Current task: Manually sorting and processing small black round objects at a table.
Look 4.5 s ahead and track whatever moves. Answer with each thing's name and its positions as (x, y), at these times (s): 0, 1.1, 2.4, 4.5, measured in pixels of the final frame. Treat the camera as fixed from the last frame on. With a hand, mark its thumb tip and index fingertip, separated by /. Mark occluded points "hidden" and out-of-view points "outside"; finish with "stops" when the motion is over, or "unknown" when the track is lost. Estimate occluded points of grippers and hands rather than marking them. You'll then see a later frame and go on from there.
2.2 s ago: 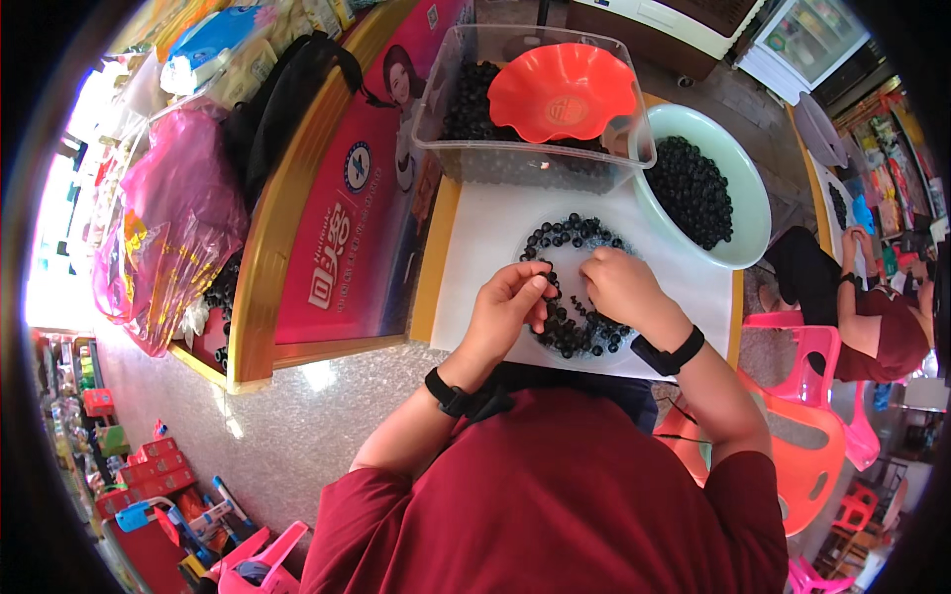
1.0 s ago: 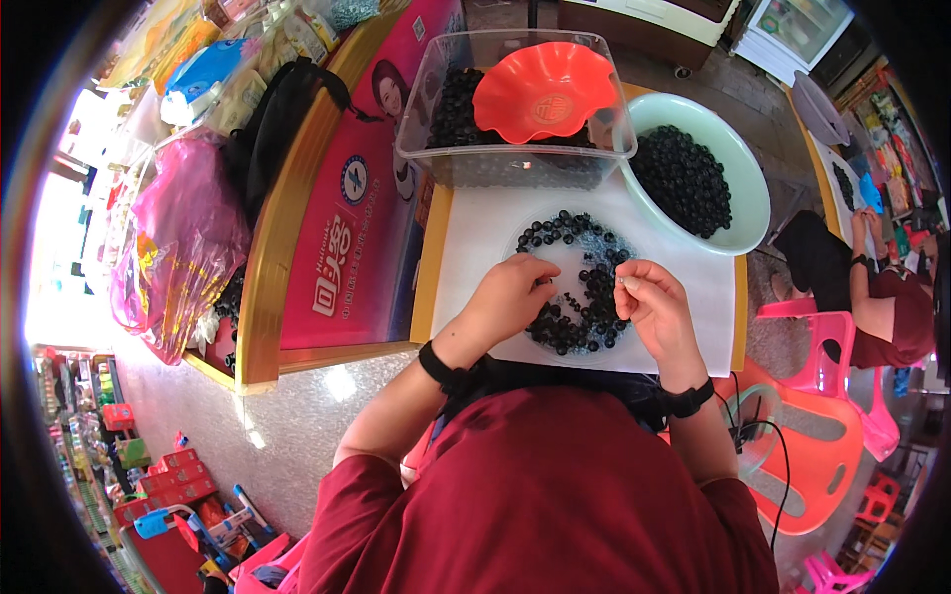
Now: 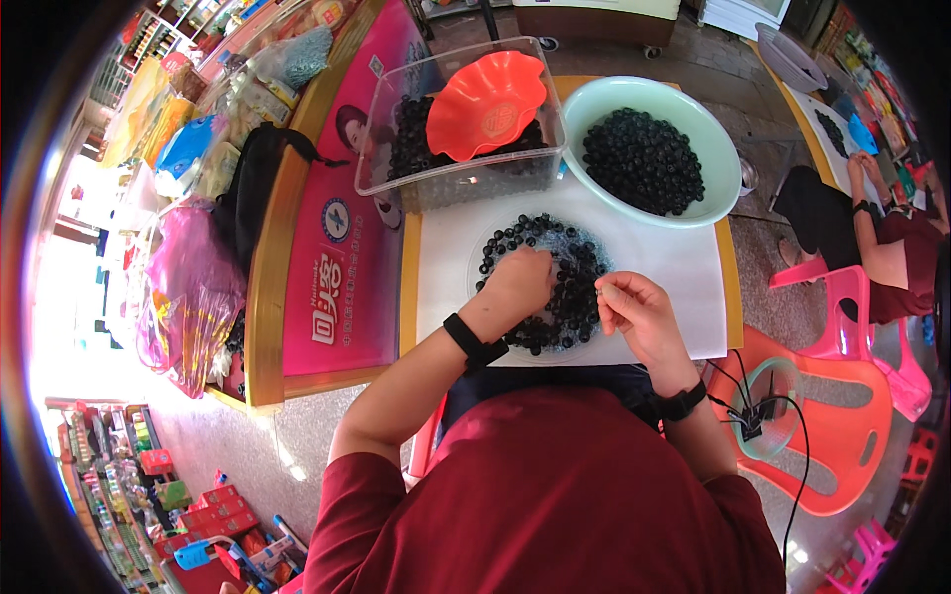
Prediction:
left hand: (553, 276)/(542, 273) (541, 335)/(559, 324) (539, 359)/(549, 342) (542, 354)/(547, 331)
right hand: (609, 288)/(597, 286) (553, 341)/(547, 331) (563, 281)/(559, 276) (554, 361)/(562, 343)

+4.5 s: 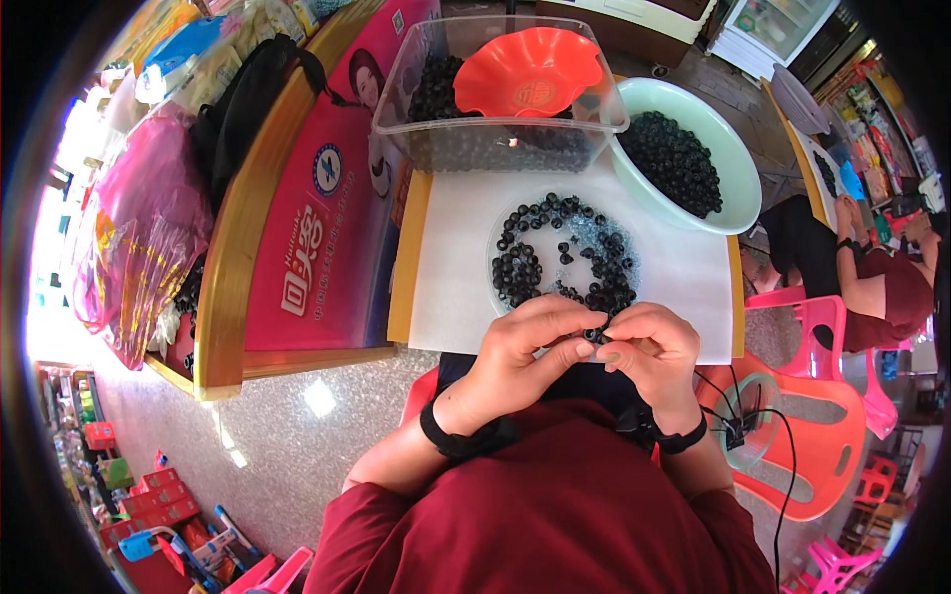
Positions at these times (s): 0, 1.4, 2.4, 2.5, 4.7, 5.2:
small black round cap: (593, 334) (590, 329) (649, 228) hidden hidden hidden
left hand: (587, 344)/(600, 316) (583, 339)/(592, 312) (577, 325)/(579, 298) (571, 318)/(573, 294) (546, 292)/(549, 271) (558, 302)/(562, 279)
right hand: (599, 352)/(612, 333) (614, 327)/(605, 319) (658, 236)/(645, 230) (678, 201)/(683, 173) (571, 283)/(573, 280) (571, 291)/(568, 285)

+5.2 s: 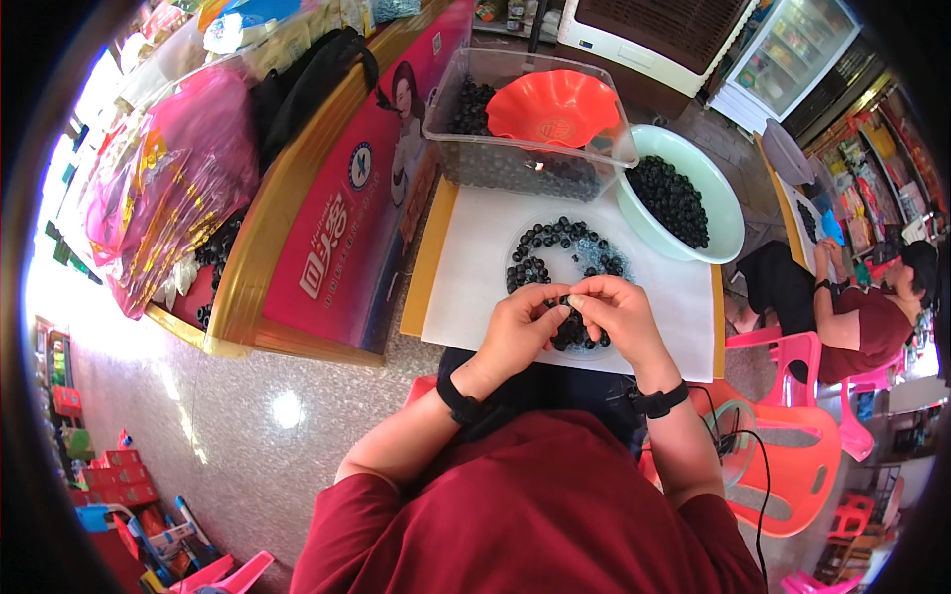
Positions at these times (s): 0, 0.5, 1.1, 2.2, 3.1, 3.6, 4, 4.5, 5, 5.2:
small black round cap: (565, 300) (560, 296) (565, 301) (605, 304) (609, 316) (607, 320) (608, 330) (596, 332) hidden hidden
left hand: (565, 309)/(568, 290) (559, 303)/(564, 289) (564, 309)/(569, 294) (603, 317)/(612, 291) (605, 326)/(615, 301) (601, 330)/(614, 302) (604, 339)/(620, 316) (601, 347)/(613, 327) (578, 314)/(584, 294) (577, 317)/(584, 299)
right hand: (578, 299)/(574, 295) (583, 290)/(575, 279) (579, 262)/(580, 259) (627, 328)/(634, 306) (619, 331)/(627, 318) (620, 332)/(624, 319) (621, 341)/(617, 322) (601, 331)/(598, 329) (620, 258)/(620, 228) (596, 275)/(584, 248)

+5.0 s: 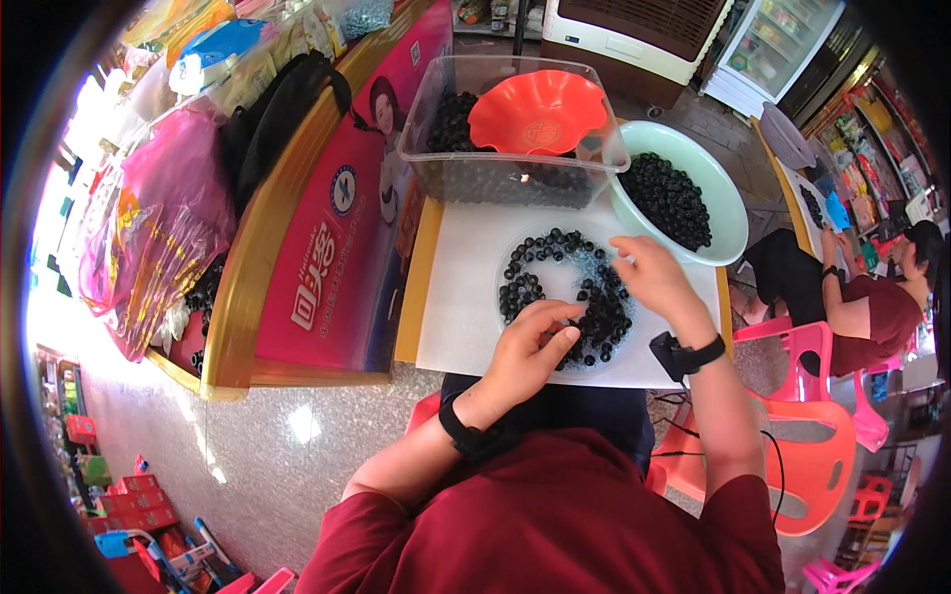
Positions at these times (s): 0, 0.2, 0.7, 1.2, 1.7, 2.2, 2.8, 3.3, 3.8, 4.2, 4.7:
left hand: (574, 332)/(579, 310) (573, 335)/(580, 315) (628, 365)/(620, 325) (642, 375)/(636, 366) (558, 264)/(566, 253) (490, 230)/(504, 226) (473, 219)/(486, 209) (519, 238)/(524, 224) (505, 237)/(511, 227) (533, 261)/(536, 253) (547, 266)/(560, 268)
right hand: (618, 266)/(616, 234) (593, 287)/(579, 259) (611, 213)/(606, 193) (601, 251)/(592, 226) (615, 266)/(608, 249) (594, 298)/(579, 286) (485, 412)/(485, 360) (499, 403)/(503, 371) (591, 284)/(586, 277) (556, 289)/(555, 284) (568, 279)/(556, 261)

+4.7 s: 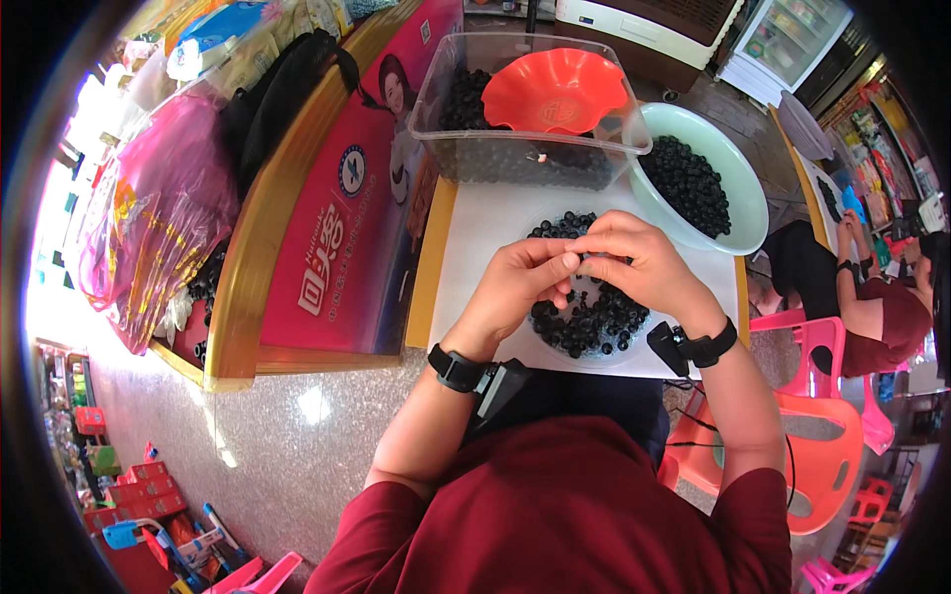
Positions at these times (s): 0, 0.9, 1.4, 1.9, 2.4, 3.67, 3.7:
left hand: (567, 251)/(581, 254) (540, 235)/(551, 233) stops
right hand: (589, 266)/(577, 247) (582, 282)/(571, 277) (515, 531)/(471, 522) (597, 365)/(579, 349) (606, 288)/(598, 274) (582, 328)/(586, 326) (582, 328)/(586, 326)

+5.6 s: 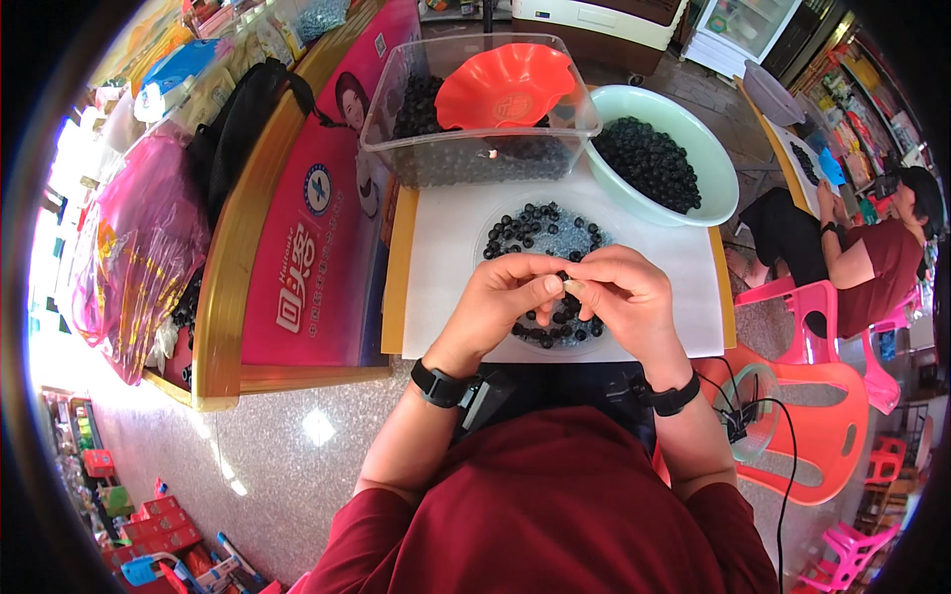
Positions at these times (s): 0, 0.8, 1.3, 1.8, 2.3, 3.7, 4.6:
small black round cap: (562, 278) (514, 232) (527, 230) (529, 254) (527, 251) (565, 265) (583, 274)
small black plastic insert: hidden hidden hidden hidden hidden (616, 275) (595, 286)
left hand: (555, 279)/(570, 269) (508, 238)/(520, 222) (514, 240)/(524, 223) (522, 256)/(531, 241) (521, 253)/(530, 239) (561, 271)/(569, 252) (579, 283)/(588, 263)
right hand: (575, 284)/(570, 267) (575, 251)/(567, 242) (570, 290)/(570, 288) (551, 303)/(550, 298) (563, 284)/(551, 278) (613, 283)/(612, 258) (583, 302)/(599, 281)

